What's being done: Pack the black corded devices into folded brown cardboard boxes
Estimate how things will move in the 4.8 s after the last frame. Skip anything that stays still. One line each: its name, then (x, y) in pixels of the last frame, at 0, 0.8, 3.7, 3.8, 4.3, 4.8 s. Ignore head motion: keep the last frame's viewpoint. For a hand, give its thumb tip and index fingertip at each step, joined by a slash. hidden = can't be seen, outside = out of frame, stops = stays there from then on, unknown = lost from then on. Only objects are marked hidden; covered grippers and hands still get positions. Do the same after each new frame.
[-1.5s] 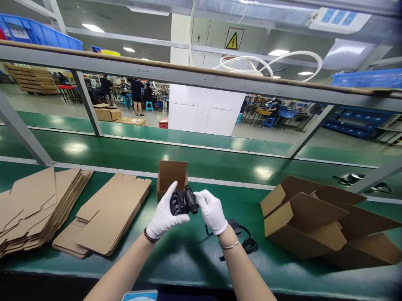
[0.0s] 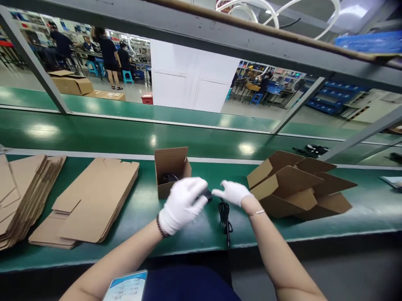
black corded device: (171, 179) (208, 183) (167, 180) (168, 181) (171, 183) (168, 187)
left hand: (203, 202)/(206, 186) (213, 181)/(213, 170) (164, 193)/(165, 196) (162, 193)/(163, 197) (167, 193)/(148, 168) (171, 195)/(154, 168)
right hand: (211, 192)/(220, 189) (239, 180)/(237, 172) unknown

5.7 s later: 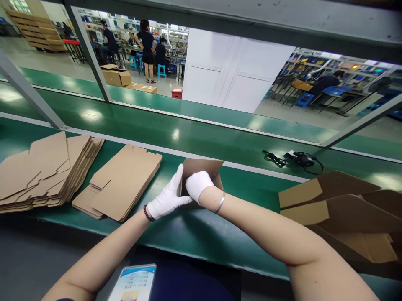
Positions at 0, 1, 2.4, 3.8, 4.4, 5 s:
brown cardboard box: (201, 180) (201, 184) (207, 187) (210, 193) (207, 188) (214, 184)
black corded device: (185, 189) (199, 189) (195, 184) hidden hidden hidden
left hand: (193, 198)/(180, 166) (189, 195)/(181, 171) (190, 187)/(189, 176) (197, 188)/(183, 164) (194, 189)/(190, 183) (174, 183)/(171, 168)
right hand: (191, 195)/(191, 191) (222, 189)/(205, 186) (197, 186)/(197, 183) (223, 191)/(221, 191) (206, 198)/(202, 184) (214, 181)/(210, 160)

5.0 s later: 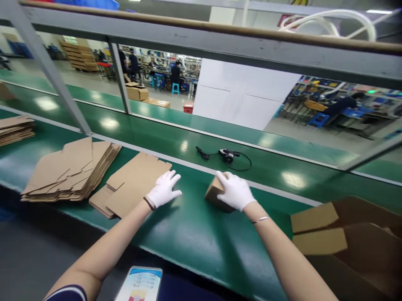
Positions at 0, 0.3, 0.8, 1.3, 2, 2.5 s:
brown cardboard box: (219, 193) (258, 173) (258, 166) (282, 168) stops
brown cardboard box: (137, 182) (133, 181) (134, 182) (170, 159) (229, 215) (215, 201)
left hand: (180, 191)/(179, 177) (170, 172)/(163, 163) (165, 163)/(163, 163) (156, 122)/(154, 113) (209, 173)/(206, 182) (203, 168)/(205, 161)
right hand: (219, 193)/(216, 172) (255, 176)/(249, 162) (251, 176)/(254, 164) (214, 168)/(217, 153) (265, 199)/(256, 187) (233, 193)/(234, 178)

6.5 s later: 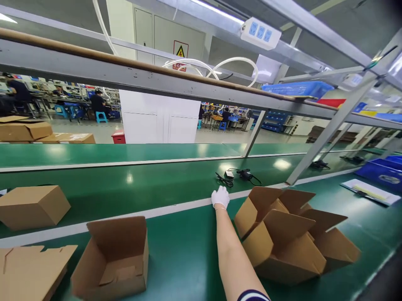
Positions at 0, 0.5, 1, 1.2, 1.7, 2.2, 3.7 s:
black corded device: (237, 176) (232, 175) (216, 192) (216, 225) (215, 241) (213, 217) outside
right hand: (216, 191)/(219, 186) (214, 184)/(216, 183) (202, 207)/(198, 206) (197, 255)/(196, 262) (212, 196)/(213, 196) (214, 184)/(217, 185) outside/(140, 297)

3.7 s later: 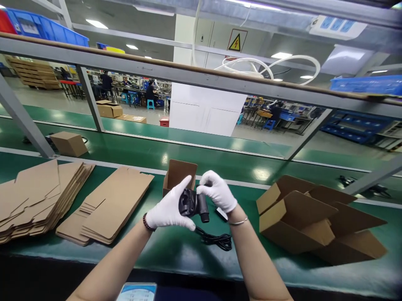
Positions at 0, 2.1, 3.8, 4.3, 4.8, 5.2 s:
brown cardboard box: (179, 180) (190, 190) (187, 190) stops
black corded device: (193, 204) (184, 188) (201, 191) (195, 189) (188, 194) (181, 195)
left hand: (198, 227)/(189, 176) (175, 187)/(167, 178) (184, 212)/(185, 199) (180, 213)/(185, 207) unknown
right hand: (196, 186)/(204, 185) (189, 184)/(191, 183) (201, 185)/(198, 179) (186, 190)/(185, 189) (191, 191)/(185, 191) (182, 190)/(187, 189)

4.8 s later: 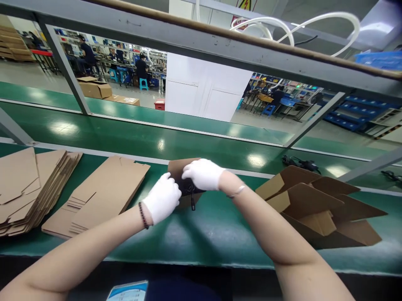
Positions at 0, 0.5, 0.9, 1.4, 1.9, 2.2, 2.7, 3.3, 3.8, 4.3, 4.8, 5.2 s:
brown cardboard box: (186, 182) (185, 184) (185, 180) (185, 180) (185, 180) (186, 174) (188, 185) (187, 187) (185, 186) (179, 182) (178, 145) (172, 134)
black corded device: (188, 187) (181, 188) (181, 185) (189, 178) (176, 180) (184, 179) hidden hidden hidden hidden hidden hidden
brown cardboard box: (107, 192) (107, 192) (107, 192) (107, 192) (107, 192) (107, 192) (107, 192) (107, 192) (107, 192) (107, 192) (91, 192) (122, 150)
right hand: (192, 185)/(185, 185) (181, 183)/(187, 181) (186, 190)/(187, 185) (198, 184)/(198, 182) (178, 186)/(178, 175) (184, 180)/(182, 175) (198, 176)/(196, 175) (192, 190)/(189, 179) (189, 194)/(185, 183) (184, 189)/(182, 168) (189, 153)/(184, 146) (186, 150)/(174, 140)

